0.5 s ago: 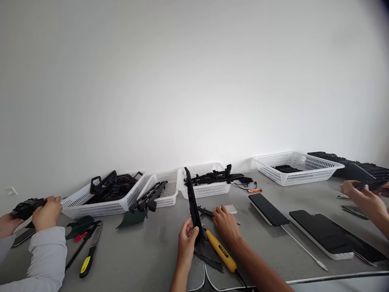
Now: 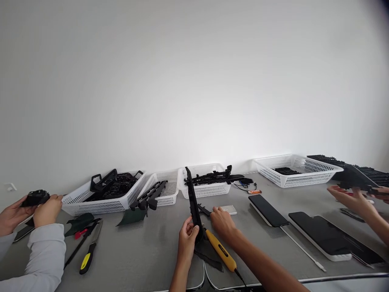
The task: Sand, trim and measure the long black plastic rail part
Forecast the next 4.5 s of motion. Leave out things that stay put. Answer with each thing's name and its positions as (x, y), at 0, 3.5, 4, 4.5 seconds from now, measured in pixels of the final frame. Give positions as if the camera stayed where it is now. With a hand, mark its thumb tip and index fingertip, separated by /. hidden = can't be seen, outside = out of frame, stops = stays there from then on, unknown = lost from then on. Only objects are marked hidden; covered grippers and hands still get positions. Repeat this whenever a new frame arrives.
left hand: (198, 224)/(194, 216) (157, 216)/(155, 214) (86, 196)/(97, 197) (87, 198)/(95, 199)

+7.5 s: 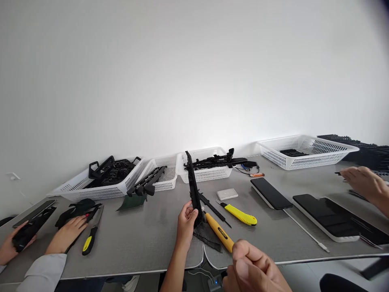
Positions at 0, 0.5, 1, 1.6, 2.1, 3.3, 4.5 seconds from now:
long black plastic rail: (194, 189) (194, 189) (195, 190) (196, 201) (195, 210) (197, 226) (202, 241)
yellow snap-off utility knife: (239, 214) (239, 214) (239, 214) (237, 216) (239, 218) (252, 214) (248, 219)

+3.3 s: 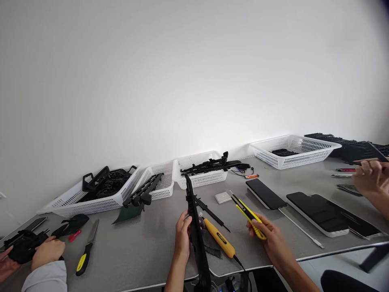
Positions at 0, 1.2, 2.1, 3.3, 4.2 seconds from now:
long black plastic rail: (196, 234) (202, 249) (202, 246) stops
yellow snap-off utility knife: (249, 217) (245, 222) (222, 221) (225, 217) (225, 217)
left hand: (191, 214)/(193, 210) (195, 213)/(194, 212) (199, 218)/(195, 206) (200, 223)/(200, 209) (201, 224)/(201, 209)
right hand: (250, 218)/(246, 216) (241, 225)/(239, 221) (220, 227)/(219, 222) (223, 221)/(220, 216) (223, 222)/(220, 215)

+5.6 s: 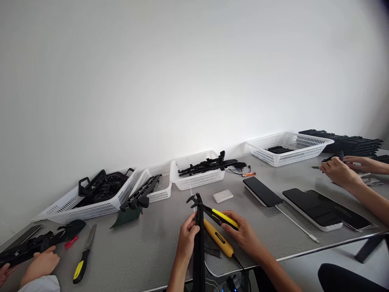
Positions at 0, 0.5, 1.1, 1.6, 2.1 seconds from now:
long black plastic rail: (199, 247) (198, 251) (202, 263) (204, 262) (207, 257)
right hand: (221, 222)/(218, 216) (222, 225)/(218, 218) (225, 228)/(223, 222) (226, 228)/(225, 221) (229, 228)/(227, 223)

